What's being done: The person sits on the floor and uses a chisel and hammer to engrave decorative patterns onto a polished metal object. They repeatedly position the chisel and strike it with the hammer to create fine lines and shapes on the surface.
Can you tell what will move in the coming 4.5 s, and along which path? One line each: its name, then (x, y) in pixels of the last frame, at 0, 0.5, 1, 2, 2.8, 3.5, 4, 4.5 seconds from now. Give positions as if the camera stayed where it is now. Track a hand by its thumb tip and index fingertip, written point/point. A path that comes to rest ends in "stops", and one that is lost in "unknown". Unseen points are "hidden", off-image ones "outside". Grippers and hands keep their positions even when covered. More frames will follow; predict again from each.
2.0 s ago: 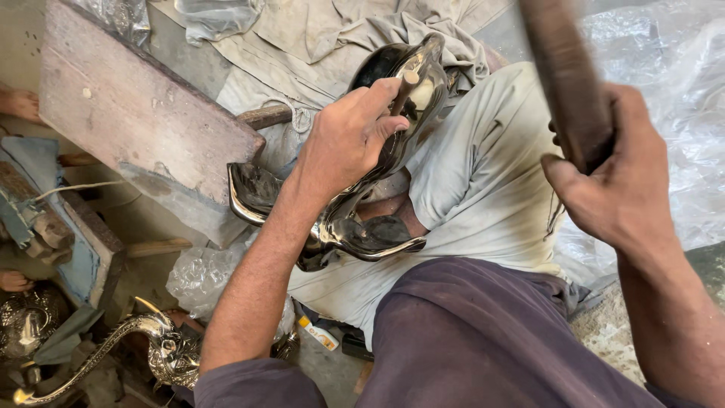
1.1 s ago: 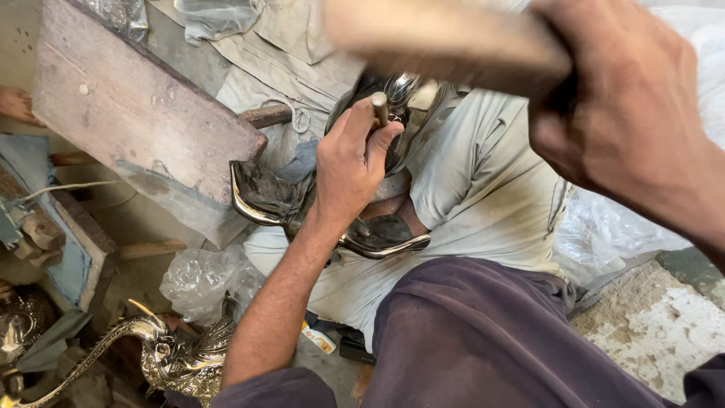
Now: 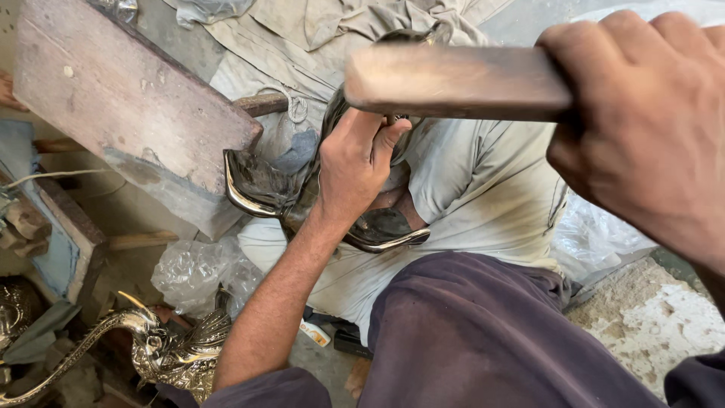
flat wooden mallet stick: (481, 83) (489, 95) (539, 88) (487, 72) (566, 75) (586, 60) (462, 68) (539, 137)
slim metal engraving chisel: (393, 115) (399, 115) (406, 116) (383, 107) (409, 98) (396, 90) (379, 103) (222, 280)
left hand: (407, 124)/(390, 106) (405, 132)/(394, 109) (404, 136)/(402, 107) (401, 115)/(382, 92) (408, 121)/(401, 89) (405, 108)/(387, 83) (392, 114)/(372, 90) (242, 266)/(226, 266)
right hand: (580, 103)/(570, 55) (569, 119)/(557, 75) (575, 140)/(563, 107) (577, 99)/(572, 40) (551, 123)/(549, 79) (593, 100)/(578, 51) (578, 92)/(557, 51) (524, 179)/(572, 147)

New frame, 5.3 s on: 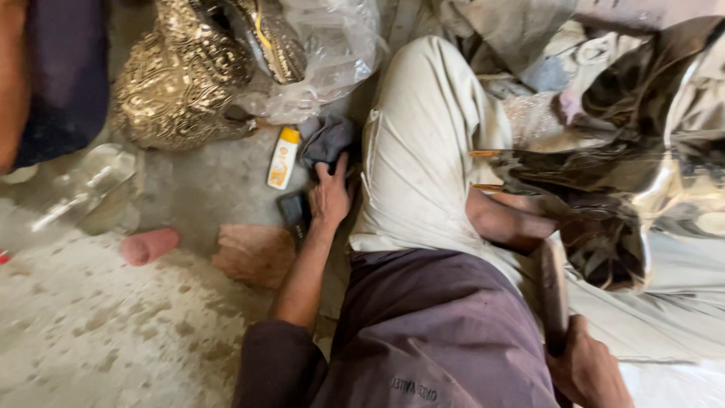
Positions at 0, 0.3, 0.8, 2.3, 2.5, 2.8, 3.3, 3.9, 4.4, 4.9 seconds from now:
flat wooden mallet stick: (554, 297) (550, 302) (544, 308) stops
slim metal engraving chisel: (401, 207) (355, 199) hidden outside outside outside outside outside outside outside
small grey sharpening stone: hidden (319, 126) (323, 142) outside outside outside outside outside outside outside
dark grey cloth: (326, 142) (332, 223) (357, 190) stops
left hand: (345, 184)/(338, 156) (360, 212)/(344, 206) (337, 149)/(303, 143) outside outside outside outside outside outside outside
right hand: (542, 344)/(569, 336) (541, 355)/(570, 339) (567, 384)/(588, 384) outside outside outside outside outside outside outside

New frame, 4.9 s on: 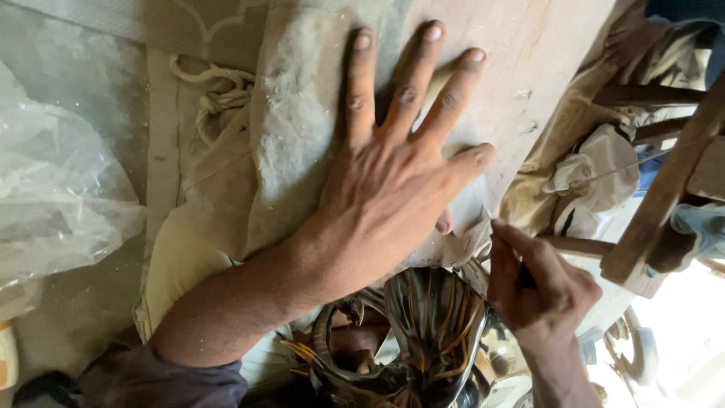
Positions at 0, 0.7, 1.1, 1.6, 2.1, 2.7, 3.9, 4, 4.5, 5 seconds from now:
flat wooden mallet stick: hidden hidden hidden outside outside (403, 384) (542, 337) (549, 341) (553, 322) (552, 309)
slim metal engraving chisel: (492, 220) (493, 187) (493, 209) outside outside outside (596, 355) (591, 350) (592, 351) (588, 344)
small grey sharpening stone: (467, 198) (472, 196) (469, 193) (122, 333) hidden hidden hidden hidden hidden hidden
left hand: (455, 163)/(474, 151) (446, 187)/(478, 156) (447, 171)/(475, 153) (139, 355)/(105, 358) outside outside (577, 363)/(603, 355) (573, 359)/(595, 349) (576, 362)/(596, 350) (570, 354)/(592, 344)
right hand: (496, 227)/(493, 218) (506, 223)/(497, 218) (504, 233)/(514, 222) outside outside outside/(441, 401) (543, 358)/(546, 352) (552, 364)/(562, 357) (558, 356)/(588, 348) (569, 356)/(594, 352)

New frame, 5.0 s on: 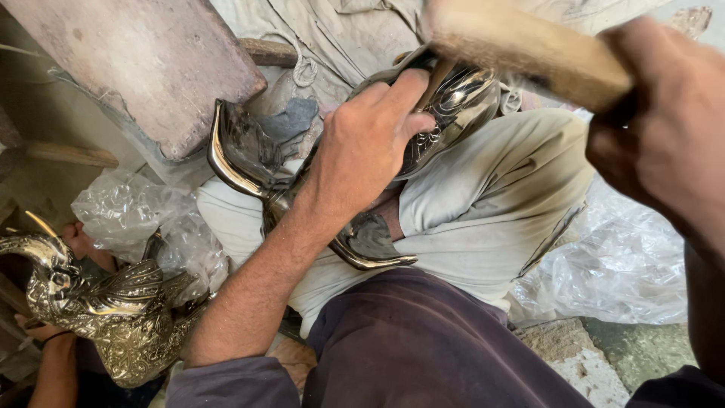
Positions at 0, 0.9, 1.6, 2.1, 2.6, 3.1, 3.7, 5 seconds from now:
flat wooden mallet stick: (538, 54) (640, 57) (594, 64) (482, 95) (482, 111) (601, 154) (540, 95) (616, 151)
slim metal engraving chisel: (434, 84) (410, 87) (396, 105) (407, 100) (418, 95) (429, 90) (445, 95) (476, 131)
left hand: (434, 122)/(423, 81) (424, 117)/(406, 80) (416, 121)/(397, 97) (413, 131)/(399, 124) (408, 138)/(399, 128) (442, 120)/(427, 75) (454, 121)/(445, 85) (443, 156)/(464, 130)
right hand: (611, 95)/(627, 40) (608, 88)/(599, 43) (606, 94)/(585, 58) (605, 94)/(578, 63) (596, 128)/(600, 85) (549, 185)/(606, 152) (607, 139)/(632, 99) (549, 193)/(591, 172)

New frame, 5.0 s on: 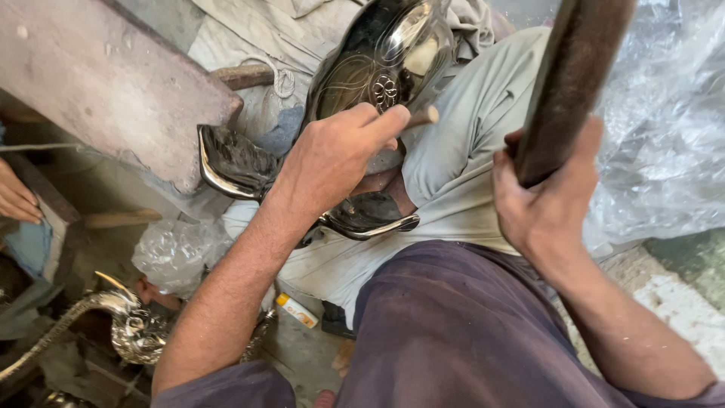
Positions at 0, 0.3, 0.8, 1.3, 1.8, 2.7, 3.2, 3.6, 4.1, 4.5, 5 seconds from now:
flat wooden mallet stick: (570, 91) (566, 80) (525, 55) (334, 95) (359, 108) (361, 106) (427, 75) (476, 96) (535, 112) (561, 82) (572, 105)
slim metal engraving chisel: (408, 121) (294, 120) (318, 125) hidden hidden hidden (358, 118) (405, 104) (440, 127) (406, 75) (415, 108)
left hand: (388, 154)/(393, 125) (326, 113)/(311, 109) (346, 124)/(318, 115) (332, 130)/(315, 126) (333, 138)/(331, 144) (342, 139)/(335, 133) (379, 126)/(352, 107) (388, 120)/(403, 93) (416, 127)/(418, 118) (399, 117)/(399, 71) (392, 121)/(401, 100)
right hand: (505, 156)/(535, 123) (520, 150)/(554, 119) (539, 102)/(543, 47) (480, 60)/(399, 28) (484, 78)/(437, 39) (501, 72)/(450, 51) (549, 98)/(528, 66) (534, 146)/(542, 92) (469, 171)/(511, 135) (512, 153)/(543, 125) (499, 155)/(545, 118)

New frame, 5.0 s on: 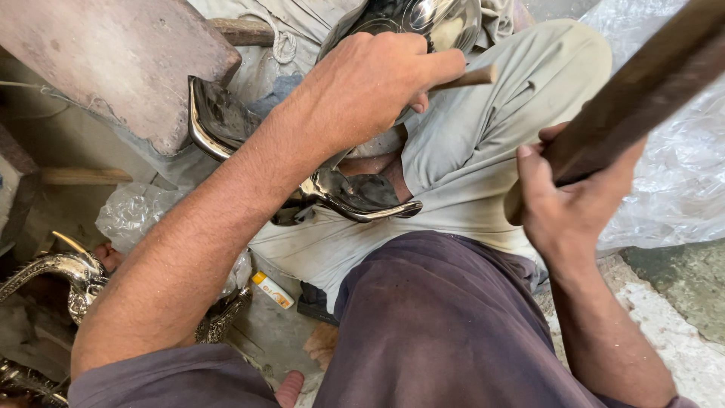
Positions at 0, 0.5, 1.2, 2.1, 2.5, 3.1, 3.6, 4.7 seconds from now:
flat wooden mallet stick: (629, 102) (526, 64) (392, 42) outside outside (553, 56) (541, 111) (552, 30)
slim metal engraving chisel: (453, 82) (439, 55) hidden hidden (381, 54) (472, 61) (475, 100) (423, 38)
left hand: (424, 94)/(440, 70) (419, 79)/(430, 43) (377, 80)/(375, 75) (388, 66)/(363, 46) (408, 64)/(381, 47) (450, 83)/(458, 48) (437, 97)/(464, 85) (431, 73)/(415, 24)
right hand: (533, 148)/(594, 113) (568, 115)/(594, 73) (583, 64)/outside (575, 12)/outside (600, 50)/outside (584, 141)/(630, 75) (519, 176)/(567, 138) (607, 110)/(626, 35)

